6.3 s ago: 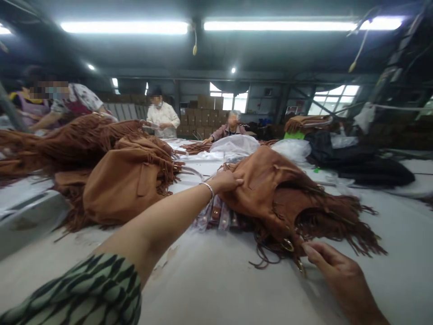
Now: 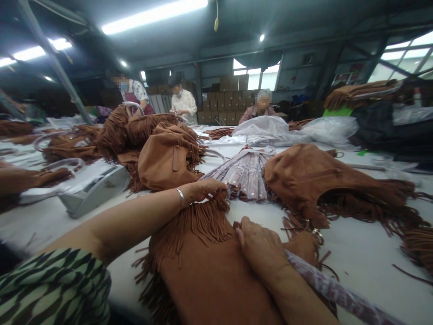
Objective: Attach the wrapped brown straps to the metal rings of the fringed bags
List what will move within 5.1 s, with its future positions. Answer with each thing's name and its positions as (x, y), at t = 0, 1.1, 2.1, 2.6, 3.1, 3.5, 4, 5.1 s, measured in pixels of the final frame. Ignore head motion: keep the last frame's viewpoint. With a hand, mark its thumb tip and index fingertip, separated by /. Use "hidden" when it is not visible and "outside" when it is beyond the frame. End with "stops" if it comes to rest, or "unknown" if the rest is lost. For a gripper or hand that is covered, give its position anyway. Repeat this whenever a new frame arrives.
brown fringed suede bag: (213, 266) (226, 279) (222, 283) (226, 287) (225, 291) (228, 297) stops
plastic-wrapped brown strap: (328, 287) (334, 292) (336, 292) (315, 277) (318, 278) (318, 278) (307, 284) (305, 283)
left hand: (231, 190)/(226, 192) (247, 213)/(250, 196) (234, 218)/(246, 204) (234, 217)/(244, 207) (235, 217)/(244, 208) (235, 218)/(243, 209) (236, 215)/(240, 207) (236, 215)/(238, 208)
right hand: (242, 228)/(241, 230) (262, 203)/(265, 209) (251, 218)/(257, 224) (240, 224)/(248, 232) (240, 224)/(247, 231) (240, 222)/(247, 229) (239, 216)/(246, 221) (238, 216)/(244, 222)

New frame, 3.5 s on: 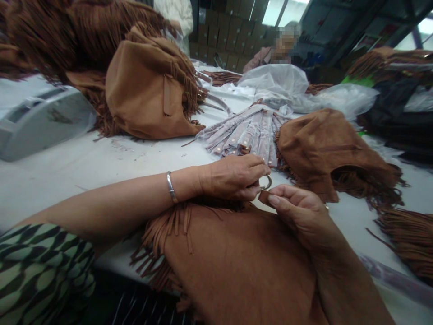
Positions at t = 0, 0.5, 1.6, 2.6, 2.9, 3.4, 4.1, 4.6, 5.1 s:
brown fringed suede bag: (240, 264) (237, 259) (236, 261) (238, 258) (238, 258) (236, 260) (225, 258) (225, 261) (225, 262)
plastic-wrapped brown strap: (389, 280) (374, 284) (365, 279) (353, 275) (352, 275) (345, 273) (330, 257) (327, 260) (328, 260)
left hand: (257, 187)/(267, 178) (256, 183)/(260, 174) (255, 184)/(257, 175) (253, 181)/(253, 173) (254, 182)/(254, 172) (256, 178)/(255, 173) (249, 178)/(252, 169) (247, 179)/(252, 173) (247, 178)/(248, 175)
right hand: (267, 195)/(269, 201) (267, 187)/(270, 192) (264, 187)/(267, 193) (263, 185)/(263, 192) (263, 186)/(262, 192) (267, 186)/(267, 191) (256, 192)/(256, 199) stops

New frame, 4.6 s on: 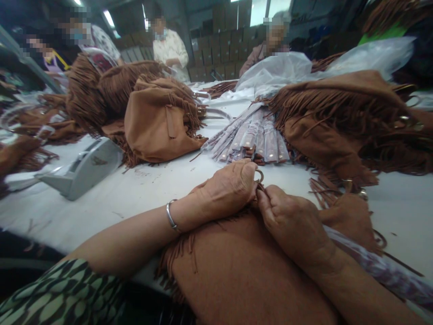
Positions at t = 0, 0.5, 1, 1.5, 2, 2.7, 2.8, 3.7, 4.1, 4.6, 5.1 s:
brown fringed suede bag: (240, 271) (242, 272) (241, 271) (245, 271) (256, 270) (252, 272) (251, 272) (262, 286) (258, 278) (264, 288) (256, 268)
plastic-wrapped brown strap: (365, 262) (367, 261) (365, 261) (373, 266) (383, 273) (363, 272) (376, 277) outside outside outside outside
left hand: (250, 180)/(254, 173) (250, 179)/(251, 176) (250, 183)/(251, 175) (254, 186)/(251, 179) (258, 190)/(257, 183) (258, 181)/(253, 184) (259, 186)/(253, 189) (264, 207)/(257, 201) (255, 190)/(253, 188) (259, 206)/(258, 203) (260, 189)/(261, 184)
right hand: (260, 192)/(265, 202) (260, 191)/(264, 203) (259, 193)/(262, 203) (262, 190)/(271, 208) (263, 187)/(272, 208) (265, 183)/(268, 199) (266, 184)/(270, 200) (265, 194)/(285, 209) (265, 185)/(271, 197) (260, 184)/(275, 197) (274, 190)/(265, 178)

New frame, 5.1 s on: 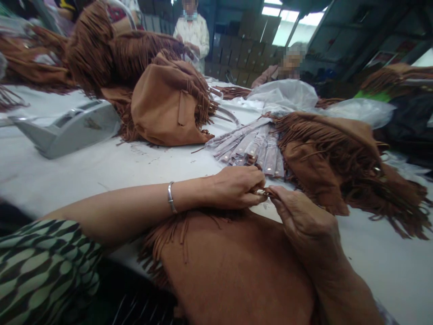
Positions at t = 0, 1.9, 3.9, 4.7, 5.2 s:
brown fringed suede bag: (240, 266) (205, 275) (215, 228) stops
plastic-wrapped brown strap: (384, 314) (368, 264) (336, 209) (316, 211) (317, 201)
left hand: (261, 197)/(262, 192) (269, 193)/(264, 201) (383, 251)/(361, 250) (353, 206)/(335, 221) (338, 217)/(314, 221)
right hand: (274, 201)/(269, 188) (273, 187)/(267, 188) unknown

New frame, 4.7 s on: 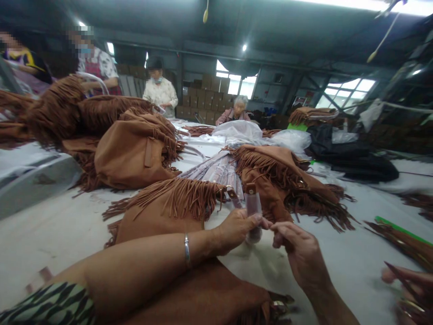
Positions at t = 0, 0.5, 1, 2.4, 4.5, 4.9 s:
brown fringed suede bag: (176, 262) (176, 262) (160, 294) (159, 264) (158, 280) (160, 270)
plastic-wrapped brown strap: (253, 226) (253, 217) (266, 243) (243, 239) (245, 237) (255, 255)
left hand: (268, 217)/(269, 231) (268, 227)/(260, 235) outside (226, 224)/(236, 244) (242, 239)/(243, 258) (245, 266)/(224, 251)
right hand: (275, 224)/(271, 230) (255, 204)/(251, 207) (277, 205)/(274, 212) (252, 221)/(247, 230) (243, 249)/(247, 253) (244, 234)/(256, 240)

